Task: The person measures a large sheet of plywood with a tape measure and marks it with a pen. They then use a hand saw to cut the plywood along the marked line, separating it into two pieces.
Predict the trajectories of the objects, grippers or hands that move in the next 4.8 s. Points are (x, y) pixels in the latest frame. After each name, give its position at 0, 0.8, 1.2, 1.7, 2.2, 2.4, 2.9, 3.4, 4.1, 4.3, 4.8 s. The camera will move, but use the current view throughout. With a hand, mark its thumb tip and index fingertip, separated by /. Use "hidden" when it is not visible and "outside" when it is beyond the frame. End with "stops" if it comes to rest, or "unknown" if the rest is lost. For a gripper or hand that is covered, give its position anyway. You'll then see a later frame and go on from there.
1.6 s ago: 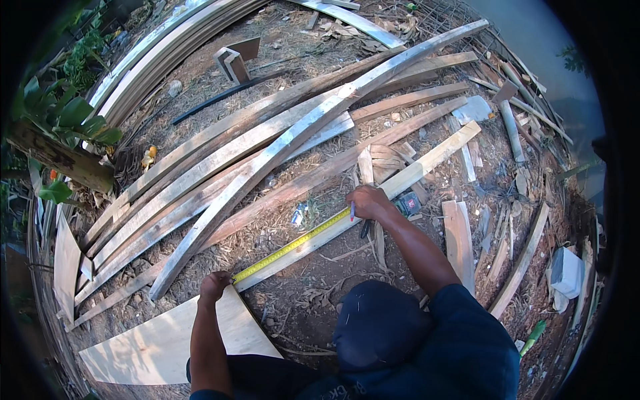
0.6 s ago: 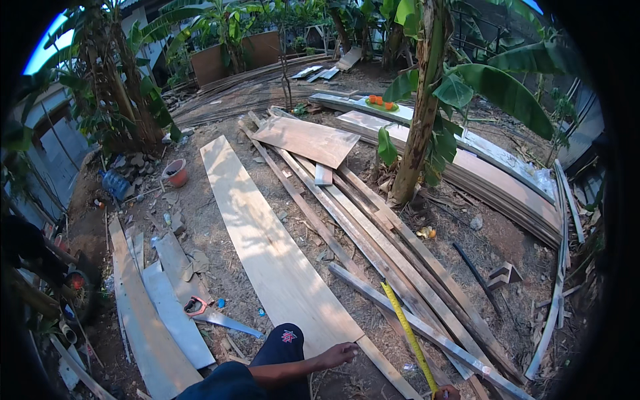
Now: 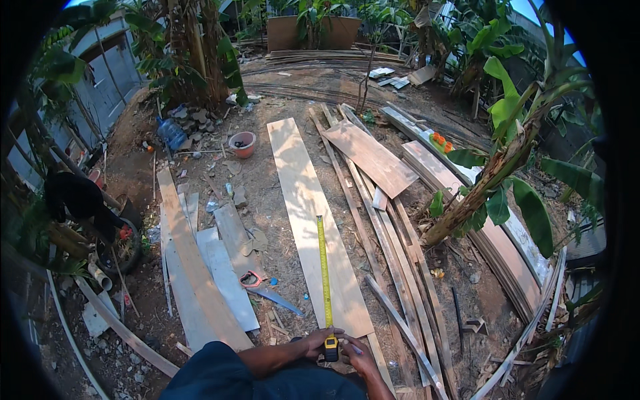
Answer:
yellow tape measure: (331, 347) (249, 270) (212, 228) (223, 196) (213, 216) (219, 215) (232, 188) (240, 158) (266, 132) (265, 134) (259, 138)
red and white pen: hidden hidden (283, 212) (305, 229) (323, 244) (330, 226) (343, 189) (357, 178) (379, 155) (384, 159) (377, 159)
pinkish plywood sheet: (370, 157) (370, 157) (370, 157) (370, 157) (370, 157) (370, 157) (370, 157) (370, 157) (366, 157) (362, 161) (356, 156)
left hand: (332, 327)/(343, 333) (246, 248)/(256, 254) (215, 210)/(222, 218) (238, 192)/(236, 200) (224, 209)/(224, 215) (224, 212)/(224, 218) (238, 182)/(239, 189) (248, 154)/(250, 160) (267, 128)/(266, 135) (262, 126)/(261, 132) (259, 134)/(259, 141)
right hand: (342, 342)/(341, 336) (379, 330)/(380, 330) (281, 207)/(285, 203) (345, 321)/(344, 324) (320, 242)/(322, 245) (352, 222)/(351, 230) (339, 186)/(341, 193) (354, 179)/(353, 184) (378, 156)/(382, 158) (386, 160)/(389, 159) (377, 160)/(380, 159)

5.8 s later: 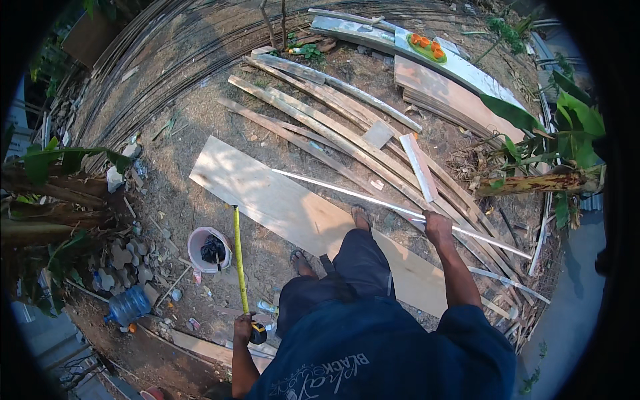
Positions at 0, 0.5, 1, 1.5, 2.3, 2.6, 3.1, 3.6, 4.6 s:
yellow tape measure: (257, 333) (233, 332) (254, 325) (275, 320) (293, 342) (324, 369) (309, 344) (307, 342) (360, 249)
red and white pen: (404, 221) (402, 283) (381, 333) (357, 347) (374, 370) (377, 365) (356, 354) (335, 339) (359, 247)
pinkish plywood sheet: (402, 211) (391, 264) (354, 247) stops
left hand: (248, 313)/(254, 314) (230, 313)/(236, 314) (260, 307)/(262, 306) (290, 315)/(292, 317) (310, 337)/(305, 342) (342, 362)/(337, 368) (325, 336)/(324, 342) (316, 328)/(321, 331) (306, 199)/(304, 191)
right hand: (429, 219)/(425, 217) (410, 284)/(409, 278) (379, 339)/(380, 335) (351, 350)/(353, 344) (365, 373)/(360, 373) (370, 370)/(363, 373) (347, 359)/(342, 361) (327, 344)/(330, 344) (355, 253)/(360, 245)

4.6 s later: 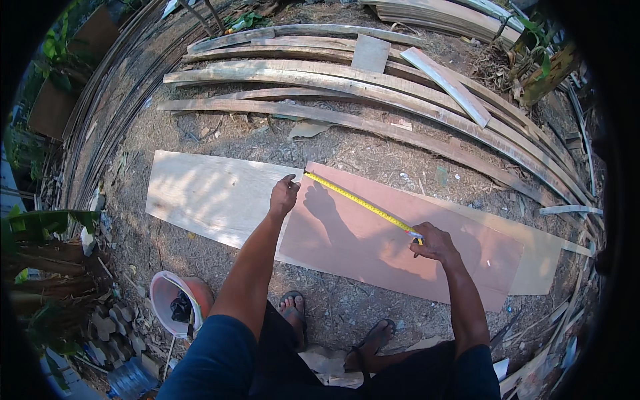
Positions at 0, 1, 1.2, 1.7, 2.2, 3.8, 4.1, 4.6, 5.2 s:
yellow tape measure: (417, 238) (452, 221) (454, 222) (458, 225) (458, 224) (448, 231) (430, 287) (423, 296) (422, 295)
red and white pen: (414, 235) (450, 216) (475, 218) (421, 212) (419, 211) (447, 236) (435, 296) (425, 305) (419, 307)
left hand: (298, 185)/(292, 176) (307, 164)/(302, 158) (306, 163)/(301, 157) (304, 162)/(299, 156) (302, 162)/(298, 156) (302, 167)/(298, 162) (275, 232)/(271, 228) (277, 244)/(274, 240) (274, 242)/(271, 240)
right hand: (412, 248)/(415, 231) (447, 229)/(458, 208) (462, 208)/(459, 208) (408, 204)/(411, 202) (408, 202)/(410, 202) (444, 235)/(447, 221) (427, 292)/(430, 277) (421, 302)/(424, 288) (417, 302)/(427, 287)

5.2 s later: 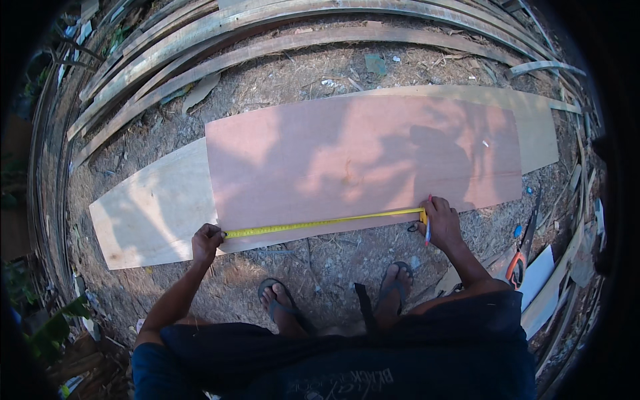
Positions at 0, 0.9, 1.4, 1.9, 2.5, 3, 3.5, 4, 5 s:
yellow tape measure: (424, 215) (421, 215) (431, 225) (429, 226) (429, 226) (429, 226) (429, 226) (421, 226) (453, 253)
red and white pen: (428, 231) (425, 226) (402, 238) (376, 243) (375, 242) (375, 240) (375, 239) (414, 239) (501, 263)
left hand: (221, 234)/(219, 234) (313, 224)/(314, 212) (339, 218)/(337, 214) (340, 217)/(337, 214) (340, 217)/(338, 213) (340, 217)/(337, 213) (341, 217)/(338, 212) (339, 218)/(336, 214) (268, 142)/(251, 135)
right hand: (422, 226)/(425, 203) (420, 215)/(423, 211) (382, 238)/(376, 223) (361, 238)/(364, 229) (360, 235)/(361, 227) (361, 235)/(362, 226) (361, 235)/(362, 228) (411, 236)/(421, 209) (505, 267)/(510, 263)

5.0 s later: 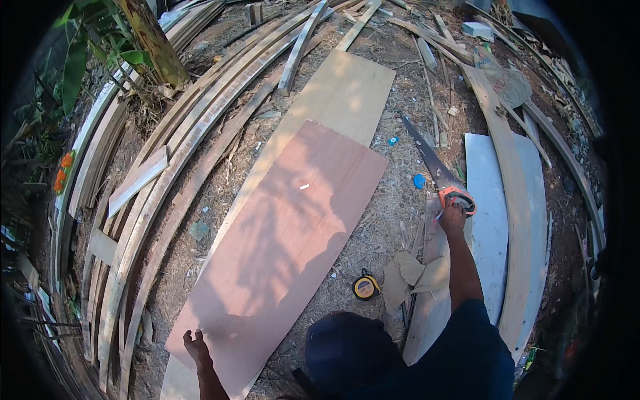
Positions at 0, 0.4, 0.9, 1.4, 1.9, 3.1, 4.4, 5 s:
red and white pen: (440, 213) (422, 236) (388, 272) (316, 322) (297, 334) (293, 338) (293, 337) (256, 301)
hand saw with orange handle: (438, 170) (443, 173) (292, 251) (233, 319) (239, 327) (235, 322) stops
left hand: (198, 332)/(189, 333) (257, 360)/(260, 363) (251, 353)/(255, 355) (219, 319)/(201, 314) (235, 320)/(210, 308) (247, 328)/(224, 310) (247, 328)/(224, 309) (244, 322)/(228, 299)
right hand: (447, 211)/(447, 201) (472, 187)/(474, 189) (362, 268)/(356, 266) (307, 325)/(305, 321) (300, 344)/(299, 334) (294, 347)/(297, 340) (295, 348)/(297, 340) (259, 307)/(262, 302)

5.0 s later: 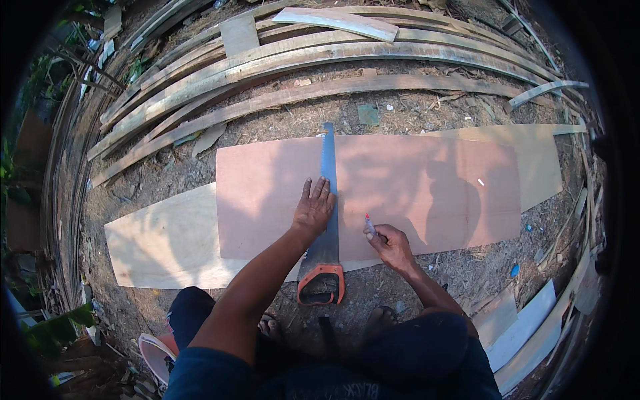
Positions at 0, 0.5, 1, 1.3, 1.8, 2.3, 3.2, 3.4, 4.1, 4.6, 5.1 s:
red and white pen: (369, 226) (351, 143) (346, 146) (347, 149) (352, 221) (355, 281) (352, 189) (350, 155) (346, 143) (378, 242) hidden
right hand: (369, 234)/(369, 231) (351, 146)/(350, 137) (347, 150)/(345, 139) (347, 152)/(345, 143) (350, 225)/(349, 212) (351, 281)/(351, 272) (349, 187)/(355, 194) (346, 153)/(353, 162) (343, 143)/(344, 138) (372, 244)/(376, 243) (457, 293)/(469, 291)

